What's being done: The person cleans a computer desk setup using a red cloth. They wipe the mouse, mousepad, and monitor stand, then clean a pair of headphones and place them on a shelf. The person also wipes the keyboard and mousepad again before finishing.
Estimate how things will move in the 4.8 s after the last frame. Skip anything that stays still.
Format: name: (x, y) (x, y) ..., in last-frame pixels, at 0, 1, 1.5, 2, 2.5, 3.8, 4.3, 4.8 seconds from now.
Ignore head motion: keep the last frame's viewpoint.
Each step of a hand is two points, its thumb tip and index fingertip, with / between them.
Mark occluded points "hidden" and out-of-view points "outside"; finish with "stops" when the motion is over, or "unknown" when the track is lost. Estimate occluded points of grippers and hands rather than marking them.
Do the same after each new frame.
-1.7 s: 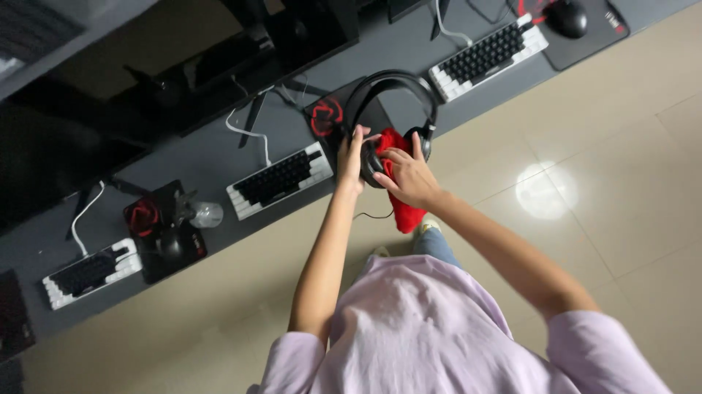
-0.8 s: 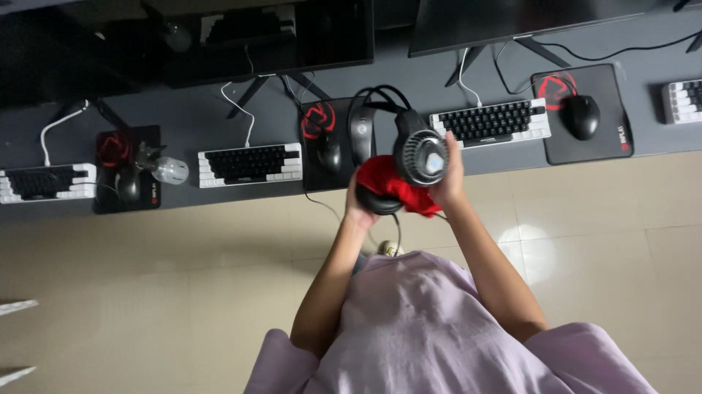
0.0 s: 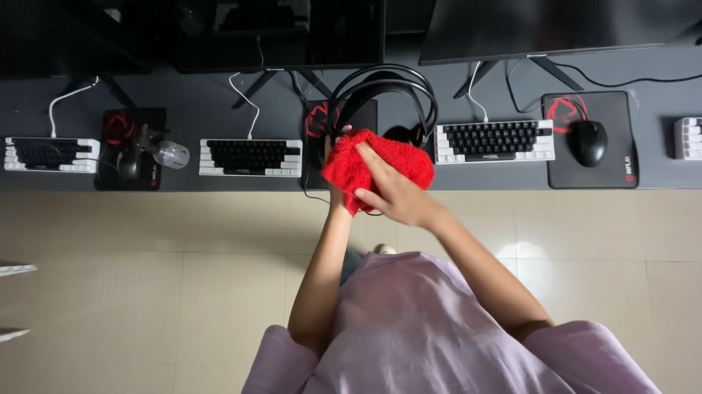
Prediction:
black gaming headphones: (382, 115) (396, 97) (431, 161) (407, 127) (387, 117) (393, 176) (403, 148) (395, 171)
red cloth: (376, 166) (398, 161) (403, 198) (397, 175) (394, 157) (429, 185) (397, 182) (404, 177)
left hand: (331, 142)/(349, 131) (349, 121)/(345, 112) (403, 179)/(393, 141) (351, 130)/(363, 123) (338, 124)/(358, 128) (384, 189)/(369, 177) (386, 192)/(374, 169) (398, 212)/(387, 169)
right hand: (358, 194)/(361, 145) (374, 184)/(380, 157) (425, 153)/(403, 158) (378, 204)/(394, 191) (367, 179)/(381, 166) (452, 139)/(439, 139) (405, 210)/(394, 194) (396, 218)/(388, 201)

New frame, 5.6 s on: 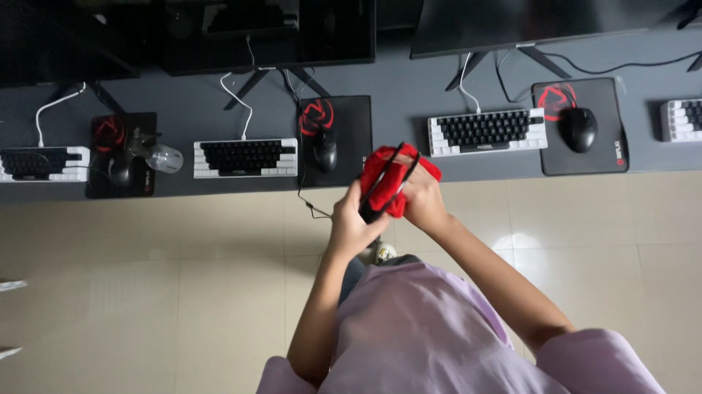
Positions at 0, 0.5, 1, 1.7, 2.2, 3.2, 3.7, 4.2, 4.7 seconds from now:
black gaming headphones: (382, 188) (378, 196) (362, 200) (368, 198) (349, 175) (397, 180) (334, 142) (331, 152) (331, 150)
red cloth: (393, 177) (387, 190) (425, 189) (400, 192) (400, 197) (385, 172) (406, 189) (383, 200) (384, 199)
left hand: (386, 209)/(373, 180) (382, 211)/(372, 193) (360, 206)/(354, 173) (370, 217)/(362, 178) (351, 183)/(330, 159) (399, 227)/(393, 199) (334, 125)/(318, 111) (355, 131)/(331, 107) (375, 157)/(348, 126)
right hand: (387, 190)/(381, 175) (386, 194)/(388, 183) (473, 166)/(460, 162) (413, 176)/(401, 186) (423, 191)/(401, 184) (441, 142)/(406, 148) (422, 217)/(387, 185) (394, 178)/(376, 184) (399, 195)/(388, 190)

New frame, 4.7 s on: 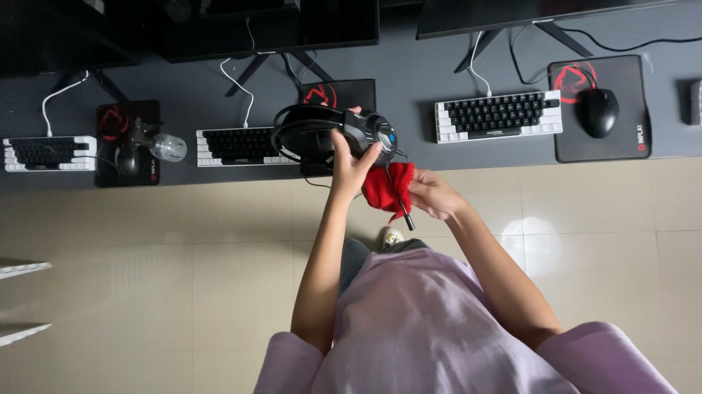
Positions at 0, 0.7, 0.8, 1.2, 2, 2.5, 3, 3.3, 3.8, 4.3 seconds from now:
black gaming headphones: (335, 138) (318, 137) (315, 140) (320, 137) (402, 120) outside outside outside outside hidden
red cloth: (388, 188) (400, 209) (401, 203) (406, 190) (444, 137) (452, 29) outside outside (424, 40) (295, 171)
left hand: (380, 146)/(353, 113) (359, 132)/(329, 102) (353, 132)/(324, 104) (349, 131)/(325, 100) (397, 125)/(384, 85) outside outside outside outside (277, 176)/(283, 173)
right hand: (404, 185)/(392, 180) (401, 201)/(395, 204) (406, 203)/(398, 194) (435, 174)/(430, 165) (418, 163)/(439, 80) outside outside outside outside (302, 164)/(288, 151)

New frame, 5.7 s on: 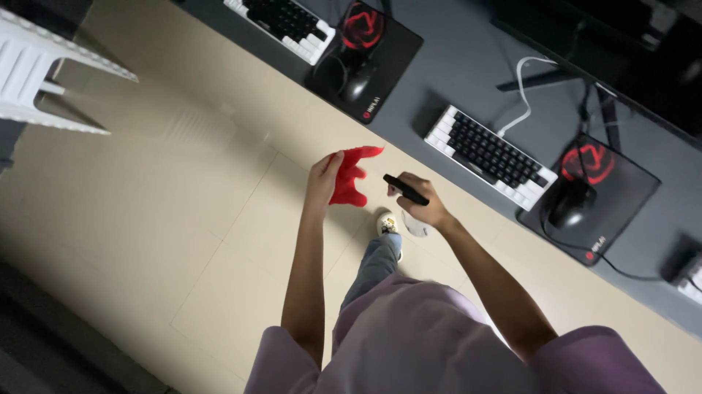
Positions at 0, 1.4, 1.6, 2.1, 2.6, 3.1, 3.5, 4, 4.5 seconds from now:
red cloth: (351, 175) (677, 225) (673, 223) (638, 226) (699, 229) outside outside (634, 220) (636, 218)
clear spray bottle with black trigger: (412, 208) (629, 362) (622, 333) (646, 308) (617, 316) (617, 312) (622, 305) (657, 222) (647, 194)
left hand: (339, 153)/(348, 156) outside/(680, 195) outside (683, 190)/(691, 193) outside/(693, 185) outside outside/(701, 198) (623, 188)/(609, 192) (632, 188)/(610, 196)
right hand: (402, 199)/(389, 188) (591, 324)/(603, 307) (591, 301)/(596, 291) (614, 290)/(637, 271) (601, 292)/(613, 287) (590, 292)/(604, 274) (602, 290)/(615, 277) (622, 220)/(681, 206) (624, 194)/(686, 180)

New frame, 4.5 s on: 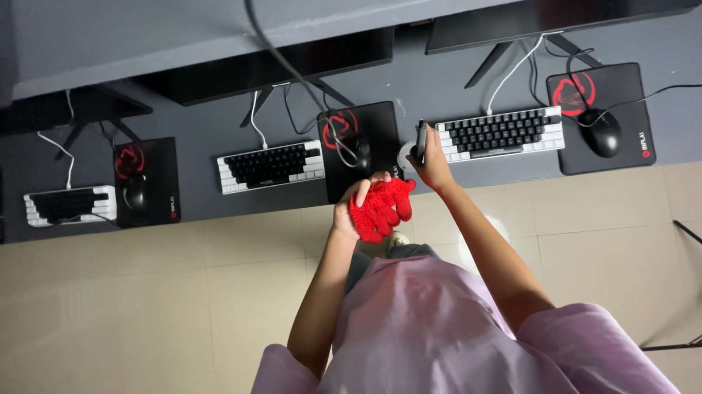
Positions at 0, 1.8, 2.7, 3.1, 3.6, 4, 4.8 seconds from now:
red cloth: (381, 208) (412, 179) (378, 196) (360, 228) (357, 270) (358, 267) (345, 233)
clear spray bottle with black trigger: (414, 151) hidden (444, 130) stops
black gaming headphones: hidden outside (360, 89) (298, 160) (258, 200) (260, 210) (300, 195)
left hand: (353, 198)/(357, 205) outside (388, 154)/(356, 98) (335, 193)/(306, 144) (278, 206)/(257, 182) (262, 211)/(258, 187) (297, 214)/(330, 190)
right hand: (408, 159)/(424, 124) (391, 187)/(388, 144) (376, 184)/(368, 161) (359, 209)/(353, 206) (351, 268)/(346, 262) (367, 279)/(362, 271) (339, 269)/(327, 246)

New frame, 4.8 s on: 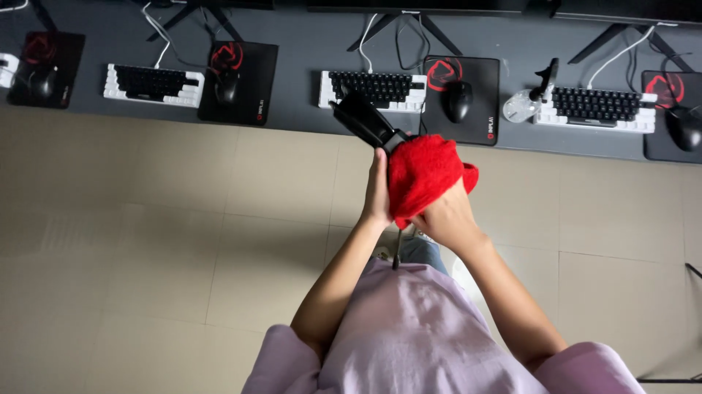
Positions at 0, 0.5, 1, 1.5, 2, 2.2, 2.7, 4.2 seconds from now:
red cloth: (426, 175) (431, 172) (441, 174) (470, 186) (494, 174) (491, 168) (462, 187) (419, 225)
black gaming headphones: (382, 134) (392, 135) (416, 190) (438, 176) (450, 149) (443, 143) (421, 138) (455, 164)
left hand: (376, 150)/(409, 138) (380, 142)/(408, 137) (438, 229)/(433, 201) (412, 198)/(423, 181) (456, 197)/(456, 170) (458, 194)/(454, 161) (410, 155)/(437, 153) (436, 195)/(425, 178)
right hand: (407, 212)/(405, 184) (415, 217)/(405, 194) (441, 140)/(431, 131) (462, 165)/(445, 165) (511, 153)/(489, 149) (493, 155)/(488, 145) (420, 207)/(437, 180) (429, 196)/(410, 190)

